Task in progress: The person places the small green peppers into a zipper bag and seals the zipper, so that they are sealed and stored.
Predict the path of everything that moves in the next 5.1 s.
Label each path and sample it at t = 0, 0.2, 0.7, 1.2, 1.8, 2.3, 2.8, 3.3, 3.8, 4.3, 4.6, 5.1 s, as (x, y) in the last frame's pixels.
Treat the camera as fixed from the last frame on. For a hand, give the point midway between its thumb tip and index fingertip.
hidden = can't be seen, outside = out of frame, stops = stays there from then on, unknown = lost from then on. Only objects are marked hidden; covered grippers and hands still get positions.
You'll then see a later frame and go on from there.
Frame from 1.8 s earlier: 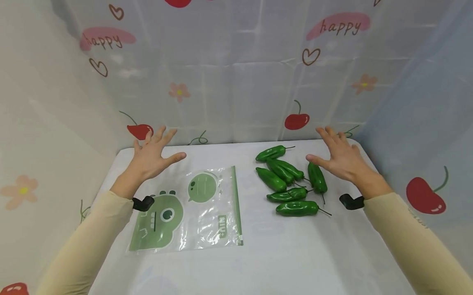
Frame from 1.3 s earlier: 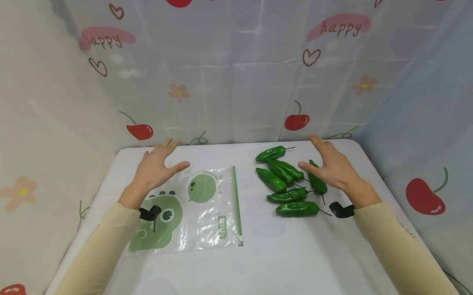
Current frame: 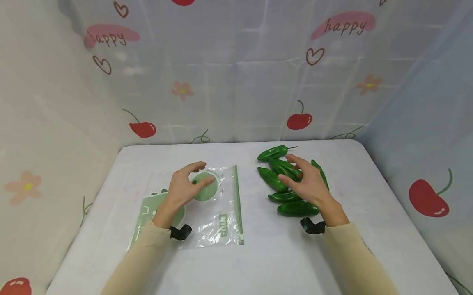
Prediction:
left hand: (212, 171) (218, 176) (229, 182) (234, 187) (235, 189) (237, 190) (235, 189) (232, 189) (227, 189) (224, 191) (221, 193) (217, 191)
right hand: (285, 167) (279, 170) (265, 176) (247, 183) (242, 190) (239, 192) (237, 192) (237, 194) stops

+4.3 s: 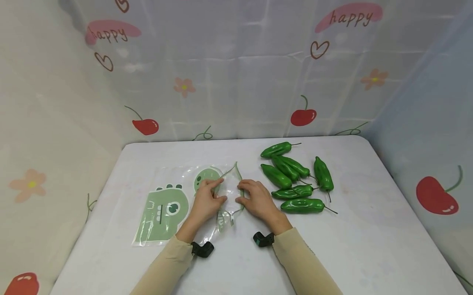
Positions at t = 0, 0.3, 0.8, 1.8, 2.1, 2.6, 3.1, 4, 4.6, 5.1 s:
left hand: (227, 188) (224, 190) (220, 188) (214, 187) (220, 190) (226, 188) (228, 185) (226, 183) (223, 183) (228, 184)
right hand: (239, 193) (239, 194) (238, 194) (238, 194) (237, 195) (236, 192) (241, 187) (281, 172) (312, 166) (319, 168)

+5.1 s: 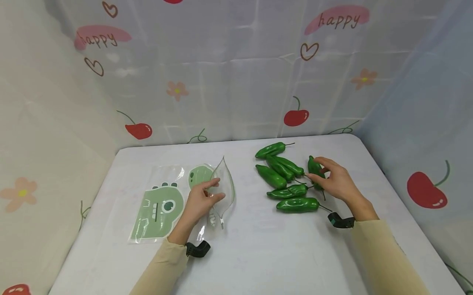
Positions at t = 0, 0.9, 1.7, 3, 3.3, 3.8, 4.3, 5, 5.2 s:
small green pepper: (316, 172) (316, 172) (317, 172) (322, 172) (327, 169) (321, 162) (302, 160) (280, 163) (274, 163)
right hand: (313, 167) (320, 169) (320, 172) (324, 177) (328, 173) (323, 166) (308, 164) (285, 165) (280, 166)

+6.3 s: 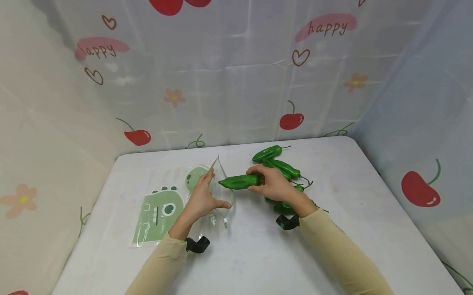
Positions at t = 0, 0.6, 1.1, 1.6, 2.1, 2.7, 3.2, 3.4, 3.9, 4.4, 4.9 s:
small green pepper: (241, 182) (239, 182) (238, 181) (235, 183) (230, 186) (226, 185) (223, 186) (221, 189) (218, 190) (216, 190) (214, 191)
right hand: (249, 182) (247, 182) (246, 182) (245, 183) (240, 183) (237, 183) (234, 183) (235, 182) (235, 183) (234, 181) (240, 182)

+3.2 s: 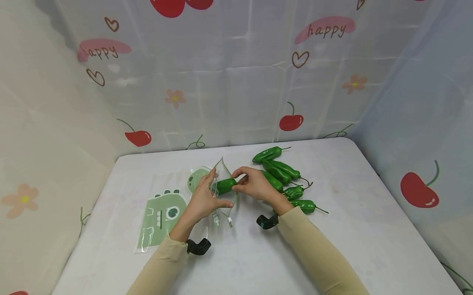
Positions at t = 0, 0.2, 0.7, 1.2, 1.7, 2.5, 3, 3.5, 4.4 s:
small green pepper: (223, 187) (221, 189) (218, 190) (216, 190) stops
right hand: (234, 183) (235, 182) (235, 183) (234, 182) (240, 182) (260, 183) (270, 186) (280, 185) (296, 194)

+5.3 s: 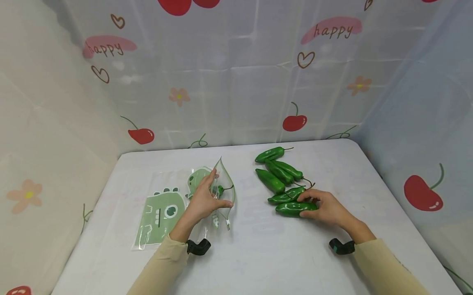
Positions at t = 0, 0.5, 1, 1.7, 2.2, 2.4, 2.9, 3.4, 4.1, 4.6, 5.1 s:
small green pepper: (297, 209) (298, 211) (298, 213) (300, 208) (296, 199) (291, 194) (283, 188) (273, 184) (259, 180) (253, 181) (248, 180)
right hand: (301, 209) (301, 212) (300, 214) (303, 211) (298, 201) (293, 197) (285, 190) (277, 184) (264, 180) (258, 181) (253, 180)

